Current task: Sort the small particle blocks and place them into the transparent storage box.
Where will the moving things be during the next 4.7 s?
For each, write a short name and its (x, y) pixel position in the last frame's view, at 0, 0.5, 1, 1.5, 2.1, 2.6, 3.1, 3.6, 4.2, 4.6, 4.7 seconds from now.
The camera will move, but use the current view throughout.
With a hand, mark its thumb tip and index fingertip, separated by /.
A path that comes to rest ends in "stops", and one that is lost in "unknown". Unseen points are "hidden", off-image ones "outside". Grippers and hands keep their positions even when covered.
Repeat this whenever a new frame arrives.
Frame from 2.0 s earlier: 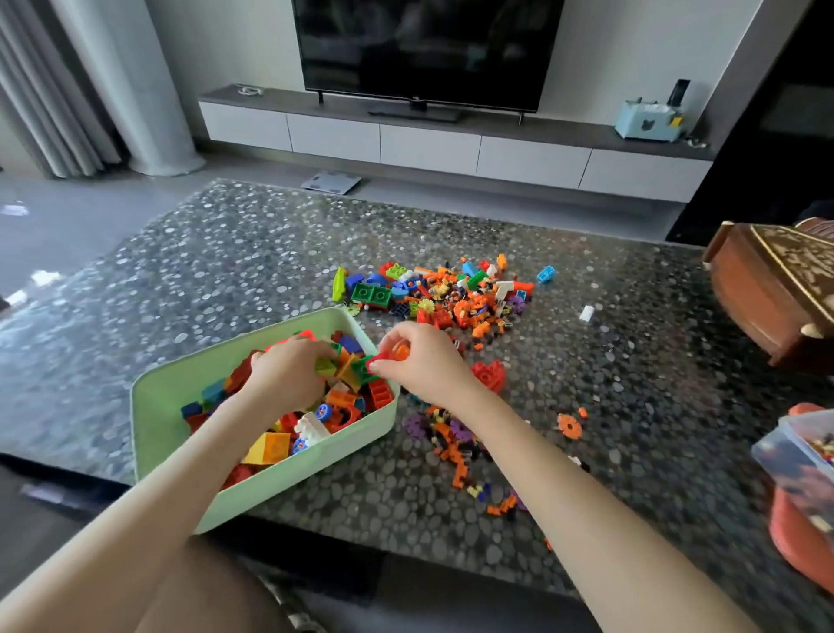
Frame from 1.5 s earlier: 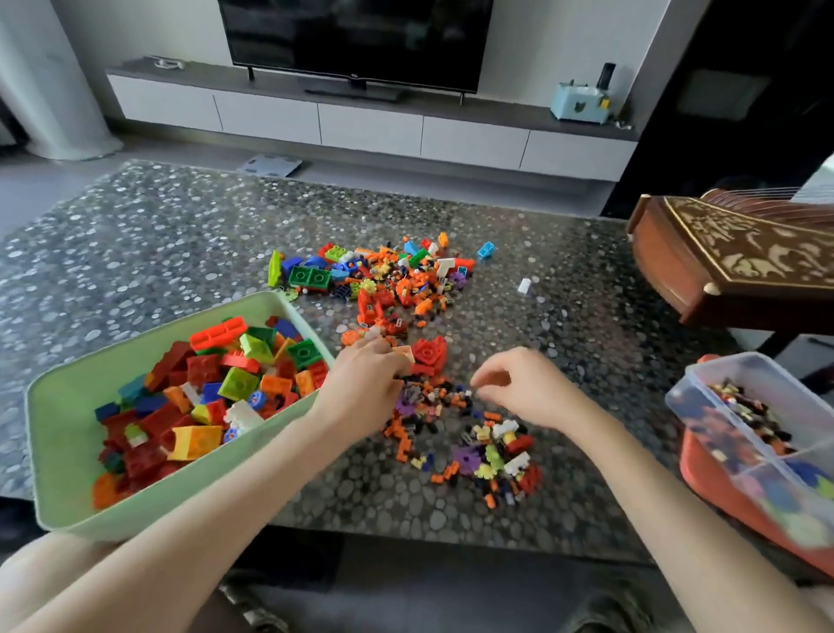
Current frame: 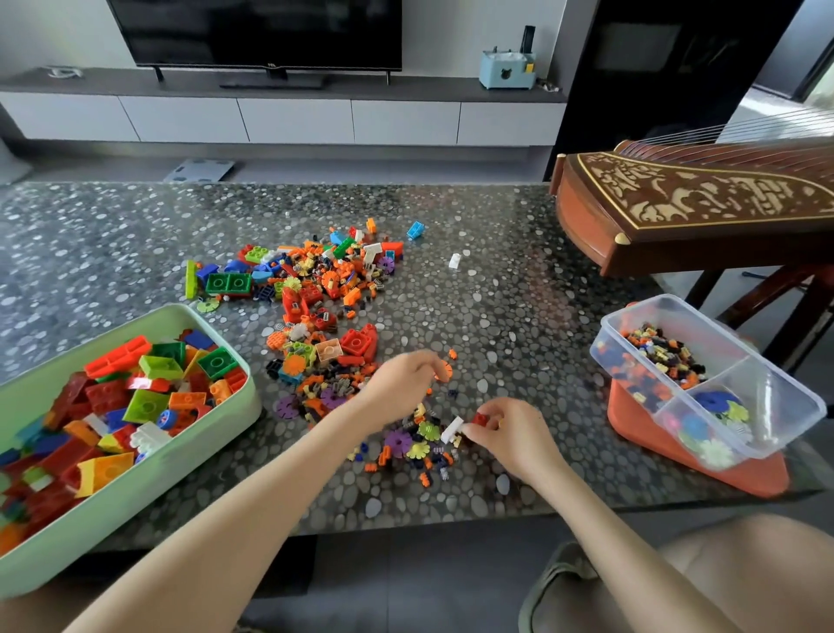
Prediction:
long white brick: (451, 429) (404, 384) (352, 335) (241, 359) (88, 391) stops
small red brick: (481, 419) (498, 404) (429, 387) (197, 367) hidden hidden hidden hidden hidden hidden hidden
peach square brick: (328, 348) (328, 348) hidden hidden (320, 345) (327, 332) (334, 319) (203, 328) hidden hidden hidden
red curved block: (360, 343) (360, 343) (360, 343) (360, 343) (355, 348) (391, 351) (404, 348) (397, 361) (276, 328) hidden hidden
left hand: (424, 361)/(444, 375) (453, 379)/(445, 393) (360, 326)/(356, 333) (161, 343)/(155, 359) (309, 330)/(317, 315) (332, 345)/(330, 330) (342, 306)/(333, 313) (205, 302)/(217, 308) (163, 335)/(177, 336) (148, 348)/(158, 332) (174, 329)/(189, 319)
right hand: (462, 419)/(475, 406) (495, 393)/(477, 404) (417, 355)/(415, 377) (167, 347)/(163, 349) (337, 359)/(336, 334) (373, 349)/(375, 332) (400, 315)/(397, 322) (404, 322)/(393, 326) (247, 334)/(255, 327) (247, 340)/(234, 331) (323, 327)/(314, 321)

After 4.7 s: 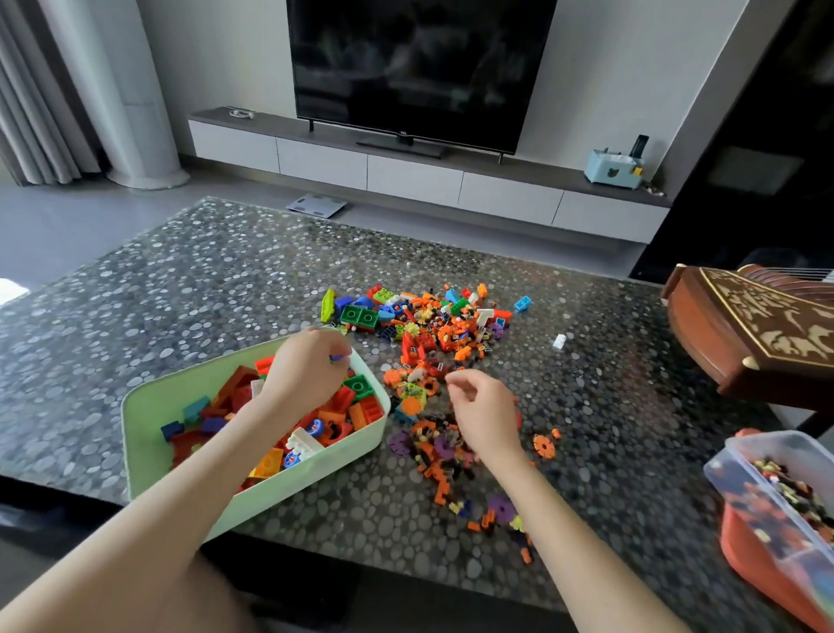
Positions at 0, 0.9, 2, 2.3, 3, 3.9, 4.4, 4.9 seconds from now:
green bin of large blocks: (254, 433) (254, 433) (250, 425) (230, 417) stops
narrow red curved block: (516, 425) (542, 399) hidden hidden hidden hidden hidden hidden
light blue brick: hidden hidden hidden hidden hidden (373, 347) (348, 353) (323, 360)
lime green square brick: (416, 392) (416, 392) (416, 392) (416, 392) (416, 392) (416, 392) (447, 381) (485, 375)
left hand: (340, 352)/(350, 346) (457, 388)/(452, 383) (406, 410)/(397, 385) (385, 390)/(390, 374) (449, 417)/(432, 397) (368, 350)/(375, 335) (340, 343)/(353, 332) (407, 339)/(396, 352)
right hand: (456, 380)/(446, 372) (539, 410)/(523, 379) (417, 402)/(419, 396) (440, 442)/(439, 417) (510, 448)/(511, 420) (449, 395)/(449, 386) (450, 385)/(447, 375) (463, 368)/(475, 377)

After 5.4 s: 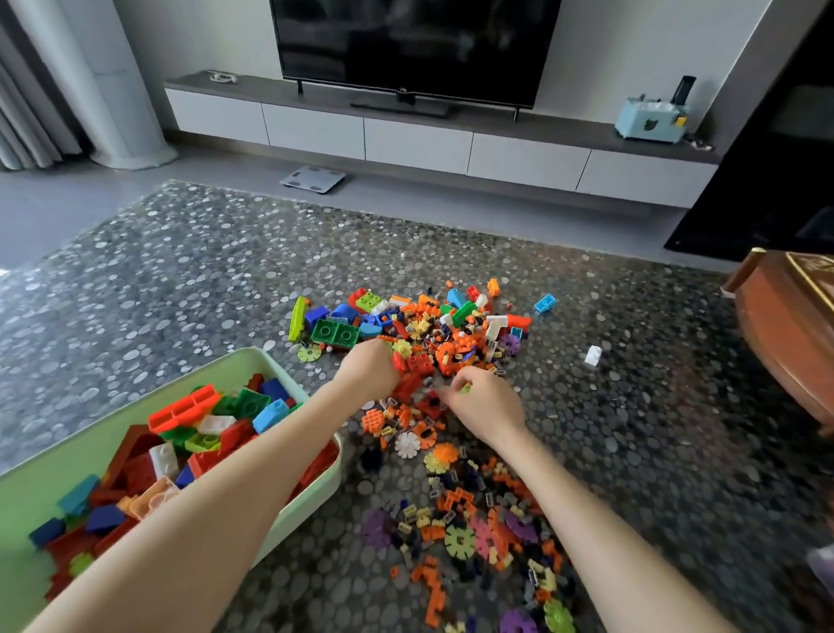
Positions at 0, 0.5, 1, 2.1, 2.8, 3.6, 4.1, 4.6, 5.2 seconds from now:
lime green square brick: (465, 388) (469, 417) (504, 438) (278, 487) stops
red square brick: (405, 384) (406, 382) (416, 379) (182, 457) (182, 457) hidden hidden hidden hidden
dark red brick: (431, 403) (454, 414) (481, 421) hidden hidden hidden hidden hidden hidden
red brick: hidden hidden hidden (392, 370) (399, 333) hidden hidden hidden hidden
red brick: hidden hidden hidden (415, 368) (462, 352) hidden hidden hidden hidden
purple flower disc: (520, 526) (520, 526) (520, 526) (520, 526) (520, 526) (520, 526) hidden hidden (558, 483)
pale green flower disc: (460, 542) (460, 542) (460, 542) (460, 542) (460, 542) (460, 542) (460, 542) (460, 542) (469, 498)
left hand: (380, 368)/(380, 381) (414, 373)/(402, 374) (438, 397)/(432, 373) (349, 354)/(365, 357) (408, 366)/(395, 346) (377, 408)/(381, 398) (268, 387)/(279, 379) (451, 530)/(468, 504) (437, 516)/(454, 525)
right hand: (442, 382)/(451, 399) (434, 423)/(463, 406) (471, 427)/(487, 445) (434, 377)/(425, 361) (450, 353)/(451, 348) (432, 417)/(440, 397) (421, 418)/(409, 404) (515, 540)/(506, 501) (578, 473)/(564, 475)

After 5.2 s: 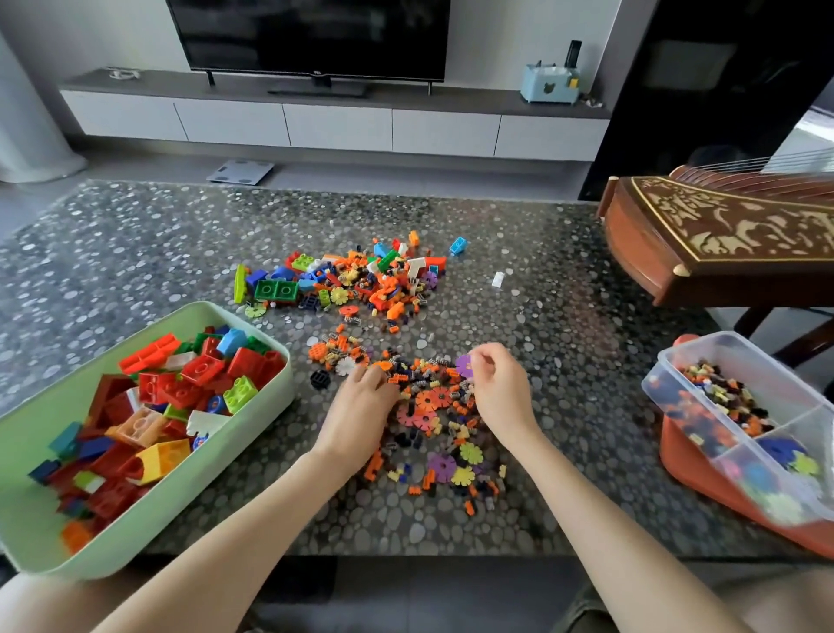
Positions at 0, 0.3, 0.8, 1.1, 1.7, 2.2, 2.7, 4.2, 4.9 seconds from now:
transparent divided storage box: (743, 424) (743, 424) (743, 424) (743, 424) (743, 424) (743, 424) (743, 424) (743, 424) (764, 430)
orange flower disc: hidden hidden (429, 395) (429, 395) (429, 395) (429, 395) hidden (797, 393) hidden
purple flower disc: (465, 365) (476, 382) hidden hidden hidden hidden hidden hidden (801, 488)
pale green flower disc: (396, 383) (396, 363) hidden hidden hidden hidden (373, 376) hidden hidden
pink flower disc: (407, 415) (407, 415) (403, 411) (403, 407) (404, 399) (404, 392) (392, 366) hidden hidden
left hand: (378, 410)/(390, 411) (387, 363)/(397, 363) (416, 416)/(403, 393) (416, 417)/(407, 395) (417, 418)/(413, 394) (406, 378)/(399, 385) (395, 372)/(404, 367) (694, 402)/(701, 407) (710, 402)/(727, 402)
right hand: (475, 353)/(467, 358) (483, 362)/(469, 363) (430, 404)/(450, 396) (439, 400)/(464, 397) (462, 398)/(467, 398) (467, 397)/(444, 391) (420, 389)/(443, 389) (753, 398)/(758, 419) (750, 426)/(785, 474)

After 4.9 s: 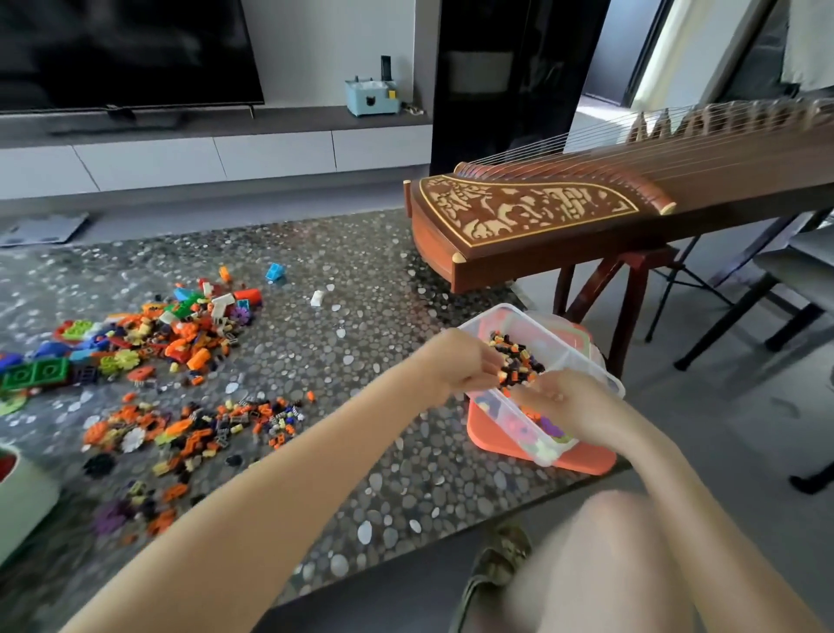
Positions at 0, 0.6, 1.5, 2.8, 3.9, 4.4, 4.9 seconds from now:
transparent divided storage box: (537, 381) (381, 342) (374, 344) stops
green flower disc: (283, 490) (283, 490) (309, 452) hidden hidden hidden hidden
yellow-green flower disc: (270, 517) (270, 517) (270, 517) (279, 496) (408, 377) hidden hidden
pink flower disc: (218, 472) (218, 472) (218, 472) (257, 512) hidden hidden hidden
left hand: (479, 373)/(497, 368) (207, 399)/(238, 390) (263, 493)/(249, 487) (266, 506)/(255, 491) (360, 339)/(366, 340) (173, 425)/(189, 428) (146, 437)/(166, 433)
right hand: (509, 386)/(542, 418) (380, 379)/(376, 385) (312, 441)/(297, 457) (279, 488)/(303, 478) (417, 344)/(416, 360) (256, 492)/(282, 489) (239, 504)/(263, 475)

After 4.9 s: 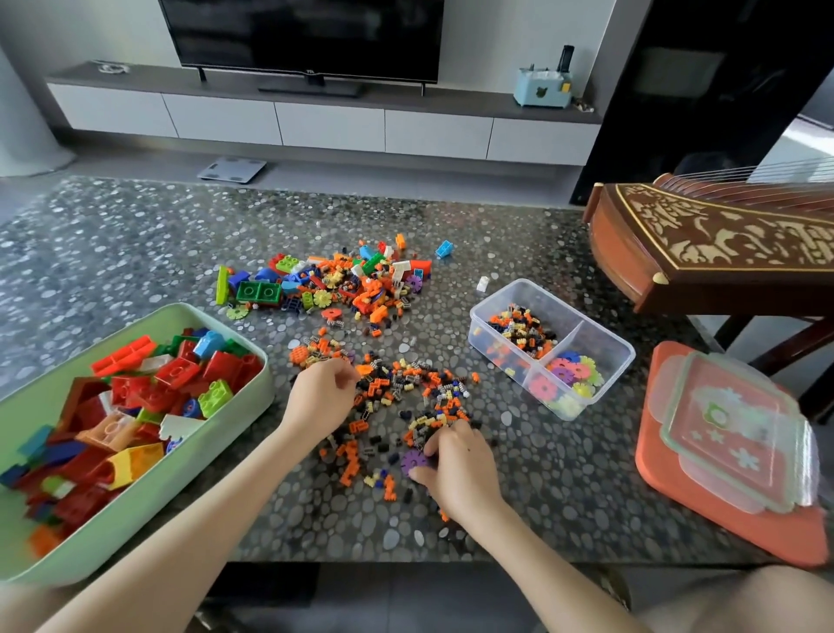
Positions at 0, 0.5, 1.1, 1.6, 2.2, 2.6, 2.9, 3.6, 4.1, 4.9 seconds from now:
white flower disc: (326, 369) (326, 369) (326, 369) (323, 358) (321, 343) (324, 345) (326, 346) hidden hidden hidden
orange and yellow flower discs: (358, 373) (358, 373) (358, 373) (351, 372) (380, 368) (401, 366) (418, 364) hidden hidden (588, 378)
orange flower disc: hidden hidden hidden hidden (341, 369) (341, 369) (341, 369) (349, 377) (363, 381) hidden
left hand: (345, 373)/(357, 374) (345, 365)/(359, 365) (299, 352)/(315, 346) (334, 373)/(334, 364) (312, 328)/(317, 341) (307, 342)/(328, 350) (323, 350)/(333, 347) (320, 427)/(313, 400) (322, 430)/(301, 423) (576, 343)/(584, 353)
right hand: (408, 457)/(427, 437) (408, 446)/(416, 440) (525, 347)/(518, 355) (360, 362)/(343, 351) (378, 343)/(373, 357) (355, 362)/(366, 361) (404, 352)/(405, 349) (338, 378)/(356, 374) (355, 388)/(386, 383) (599, 333)/(600, 341)

